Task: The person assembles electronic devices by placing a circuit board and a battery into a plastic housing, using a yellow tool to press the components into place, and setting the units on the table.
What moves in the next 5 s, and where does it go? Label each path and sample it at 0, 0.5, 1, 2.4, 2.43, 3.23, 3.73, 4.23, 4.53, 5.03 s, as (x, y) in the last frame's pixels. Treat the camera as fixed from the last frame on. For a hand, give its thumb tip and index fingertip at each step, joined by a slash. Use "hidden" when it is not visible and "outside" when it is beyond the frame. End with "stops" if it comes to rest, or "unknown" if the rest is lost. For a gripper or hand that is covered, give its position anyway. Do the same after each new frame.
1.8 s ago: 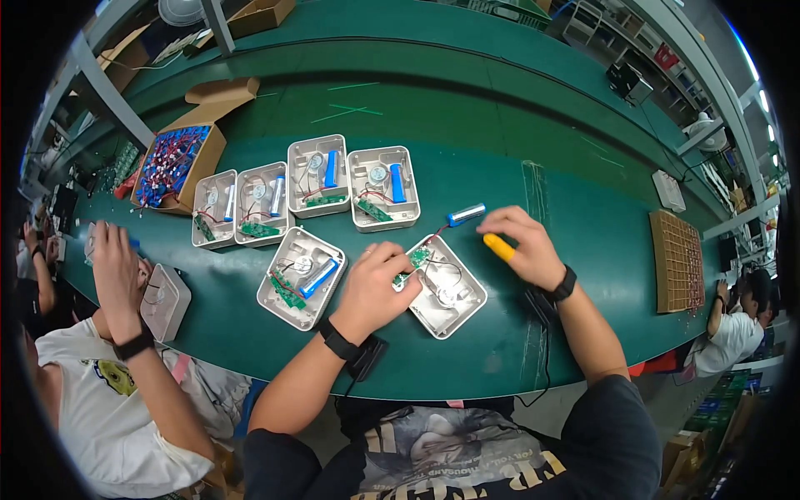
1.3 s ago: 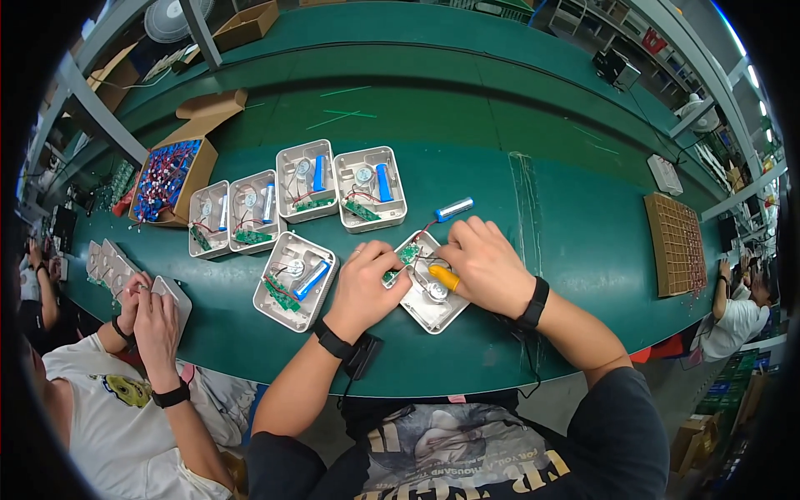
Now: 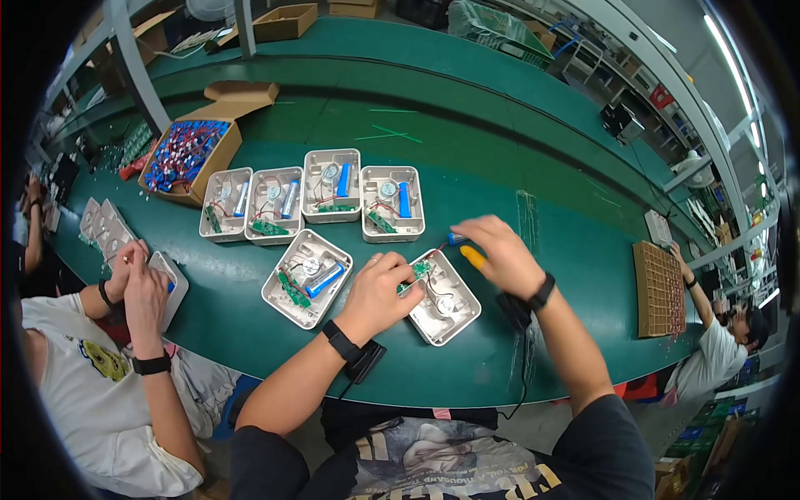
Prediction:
blue cylindrical battery: (458, 237) (465, 267) (448, 285) (458, 293) (457, 293) (455, 295) (455, 296) (455, 298) (452, 303) (453, 304)
green circuit board: (419, 270) (418, 270) (419, 272) (434, 269) (432, 269) (430, 273) (430, 272) (430, 274) (430, 280) (431, 281)
yellow pressing tool: (472, 256) (471, 264) (453, 292) (492, 327) (490, 327) (488, 329) (487, 329) (486, 331) stops
left hand: (414, 287)/(407, 283) (415, 287)/(407, 283) (416, 288)/(410, 283) (421, 285)/(417, 279) (423, 286)/(418, 280) (424, 291)/(419, 285) (422, 295)/(419, 284) (422, 295)/(418, 287) (422, 299)/(415, 293) (423, 302)/(415, 295)
right hand: (468, 252)/(454, 231) (464, 265)/(452, 246) (455, 290)/(439, 268) (475, 332)/(476, 310) (474, 333)/(475, 311) (471, 333)/(476, 316) (471, 335)/(476, 317) (471, 336)/(475, 319) stops

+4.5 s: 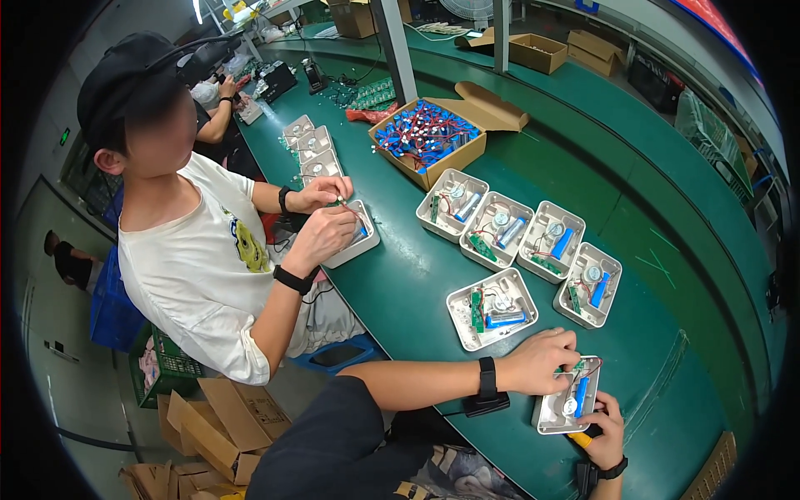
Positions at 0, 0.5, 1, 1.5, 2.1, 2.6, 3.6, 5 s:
white plastic housing: (566, 397) (567, 399) (567, 397) (566, 398) (567, 397) (566, 398) (567, 395) (573, 381)
green circuit board: (578, 366) (577, 367) (578, 365) (575, 367) (578, 365) (576, 367) (577, 363) (581, 347)
yellow pressing tool: (580, 439) (580, 439) (580, 437) (579, 438) (580, 437) (579, 439) (582, 434) (589, 424)
left hand: (561, 378)/(560, 369) (560, 380)/(559, 371) (560, 379)/(559, 370) (559, 379)/(558, 370) (559, 377)/(559, 368) (558, 380)/(558, 371) (559, 379)/(562, 368) (554, 392)/(533, 383)
right hand: (565, 434)/(579, 422) (565, 435)/(578, 423) (564, 436)/(577, 423) (564, 435)/(576, 422) (565, 434)/(578, 421) (565, 434)/(576, 422) (575, 426)/(584, 416) (575, 422)/(592, 410)

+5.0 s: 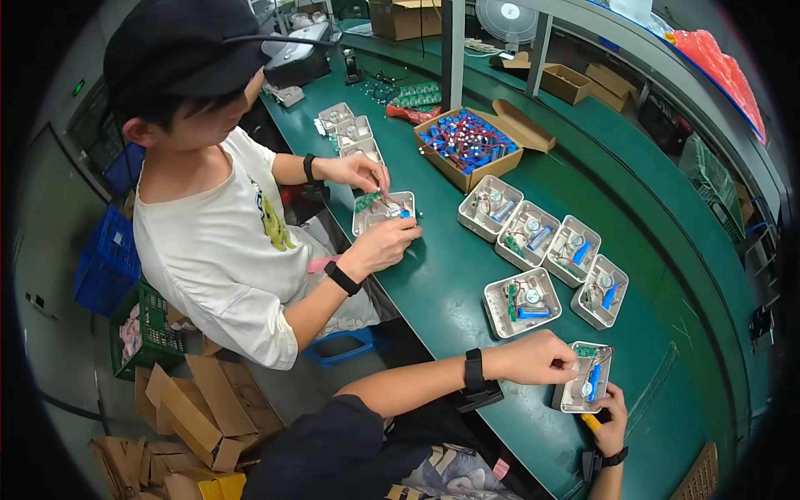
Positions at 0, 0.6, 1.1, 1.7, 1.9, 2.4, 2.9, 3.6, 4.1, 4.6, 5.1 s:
white plastic housing: (584, 379) (583, 382) (588, 385) (604, 397) (622, 389) (656, 393) (715, 348) stops
white plastic housing: (521, 302) (521, 302) (523, 303) (528, 312) (519, 308) (518, 315) (530, 330) (574, 368) (573, 367) (573, 372) (579, 376)
blue cylindrical battery: (594, 382) (595, 388) (600, 390) (614, 402) (631, 394) (659, 400) (717, 354) stops
blue cylindrical battery: (534, 312) (533, 313) (533, 313) (537, 324) (525, 321) (526, 331) (538, 346) (577, 385) (580, 387) (593, 391) hidden
green circuit board: (588, 352) (586, 352) (583, 349) (580, 355) (576, 347) (619, 354) hidden hidden hidden hidden hidden
green circuit board: (511, 301) (511, 301) (511, 301) (515, 310) (503, 303) (507, 310) (518, 324) (573, 364) (569, 361) (576, 353) (589, 350)
yellow pressing tool: (591, 422) (588, 422) (584, 422) (582, 425) (578, 419) (597, 419) (656, 354) (558, 399) (558, 394) (570, 394) (621, 363)
left hand: (573, 382)/(554, 374) (554, 347)/(540, 343) (504, 338)/(497, 275) (506, 347)/(503, 274) (491, 342)/(490, 271) (488, 342)/(493, 271) (496, 355)/(506, 285) (540, 395)/(569, 332) (559, 356)/(557, 352) (564, 349)/(560, 349) (573, 348)/(569, 345)
right hand: (579, 420)/(594, 410) (582, 419)/(596, 409) (578, 420)/(587, 409) (576, 420)/(587, 412) (573, 416)/(583, 407) (596, 414)/(607, 408) (655, 346)/(666, 334) (556, 394)/(569, 374) (558, 390)/(569, 374) (566, 389)/(577, 377) (617, 359)/(617, 351)

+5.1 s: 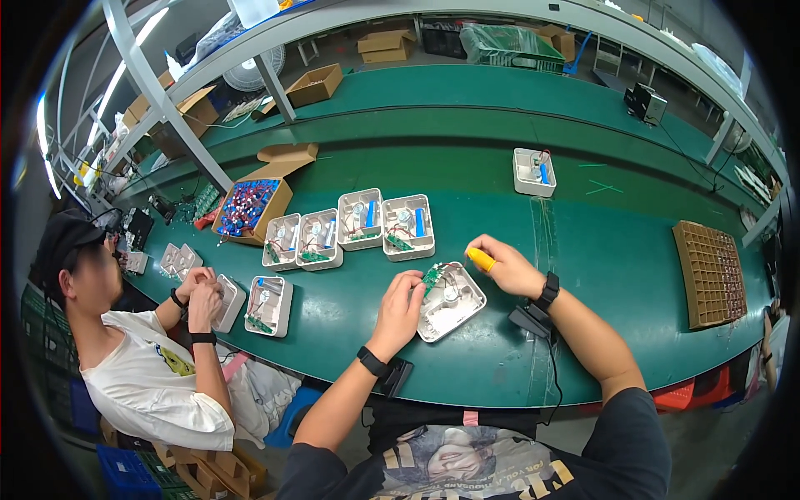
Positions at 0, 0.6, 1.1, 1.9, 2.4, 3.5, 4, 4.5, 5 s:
white plastic housing: (449, 301) (457, 300) (462, 295) (468, 313) (468, 314) (476, 309) (467, 306) (460, 295) (467, 293)
blue cylindrical battery: hidden hidden hidden (497, 247) (497, 247) (497, 247) (494, 259) (486, 259) (486, 259)
green circuit board: (431, 278) (450, 270) (452, 260) (449, 288) (455, 286) (466, 280) (452, 280) (441, 279) (449, 275)
yellow pressing tool: (480, 259) (477, 281) (483, 275) (482, 292) (486, 293) (491, 285) (497, 271) (475, 302) (485, 307)
left hand: (422, 286)/(419, 286) (438, 264)/(446, 265) (447, 305)/(424, 271) (452, 301)/(450, 271) (451, 299)/(448, 290) (456, 294)/(453, 291) (448, 295)/(442, 292) (443, 288)/(435, 289) (447, 286)/(439, 287)
right hand: (471, 260)/(468, 253) (469, 280)/(460, 269) (477, 272)/(473, 264) (477, 289)/(471, 282) (480, 294)/(474, 285) (485, 287)/(479, 281) (488, 279)/(482, 270) (477, 301)/(470, 291) (482, 305)/(473, 291)

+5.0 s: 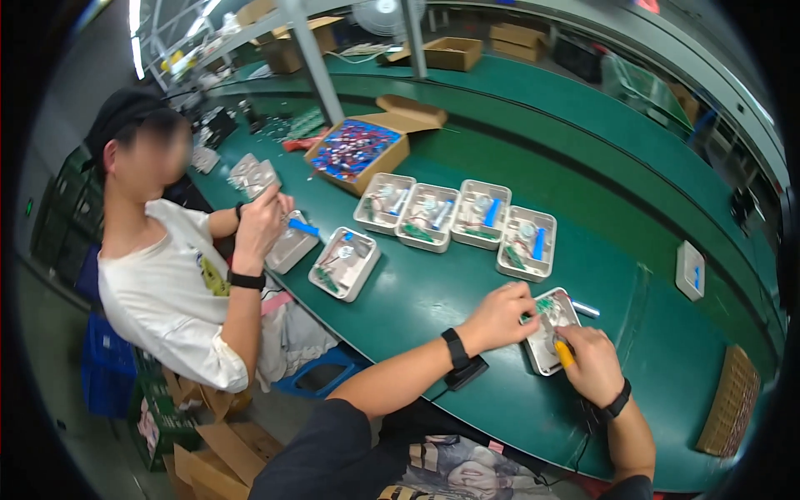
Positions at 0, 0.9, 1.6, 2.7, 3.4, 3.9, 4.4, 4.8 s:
white plastic housing: (551, 332) (551, 331) (552, 340) (554, 339) (555, 342) (556, 337) (573, 338) (610, 297)
blue cylindrical battery: (585, 309) (585, 309) (589, 315) (578, 337) (572, 335) (572, 336) (587, 340) (623, 306)
yellow pressing tool: (564, 354) (596, 316) (595, 328) (582, 337) (582, 339) (588, 339) (589, 386) (620, 342)
left hand: (535, 316)/(527, 313) (538, 323)/(529, 321) (543, 321)/(534, 320) (532, 323)/(526, 320) (546, 325)/(537, 323) (549, 321)/(538, 319) (560, 317)/(558, 308) (530, 297)/(535, 275)
right hand: (562, 351)/(559, 334) (594, 318)/(587, 294) (591, 322)/(590, 309) (576, 334)/(571, 319) (581, 334)/(577, 318) (587, 338)/(585, 322) (582, 383)/(585, 370) (619, 339)/(622, 331)

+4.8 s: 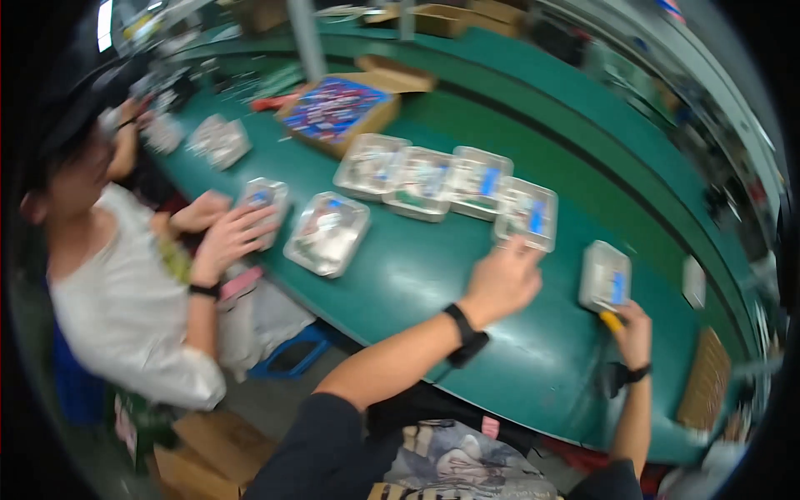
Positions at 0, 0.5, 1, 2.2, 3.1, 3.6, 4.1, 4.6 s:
white plastic housing: (605, 278) (624, 208) (648, 229) stops
white plastic housing: (526, 215) (550, 239) (559, 255) (559, 283) (545, 282) (542, 298) (533, 292) (546, 294)
blue cylindrical battery: (618, 287) (636, 214) (658, 237) stops
blue cylindrical battery: (536, 216) (562, 246) (561, 274) (555, 301) (546, 300) (546, 302) (541, 305) (536, 303)
green circuit board: (530, 234) (538, 238) (545, 242) hidden (535, 265) (540, 271) (545, 260) (541, 263)
yellow pressing tool: (611, 321) (631, 233) (576, 280) (575, 300) (568, 298) (557, 290) (563, 286) (570, 279)
left hand: (535, 273)/(541, 251) (548, 279)/(543, 267) (548, 271)/(541, 263) (546, 272)/(545, 260) (523, 267)/(522, 257) (528, 268)/(527, 264) (518, 281)/(505, 240) (524, 282)/(525, 246)
right hand: (610, 318)/(613, 311) (633, 230)/(633, 228) (575, 275)/(573, 258) (569, 300)/(570, 284) (565, 295)/(563, 284) (552, 287)/(550, 275) (557, 280)/(559, 269) (563, 274)/(563, 265)

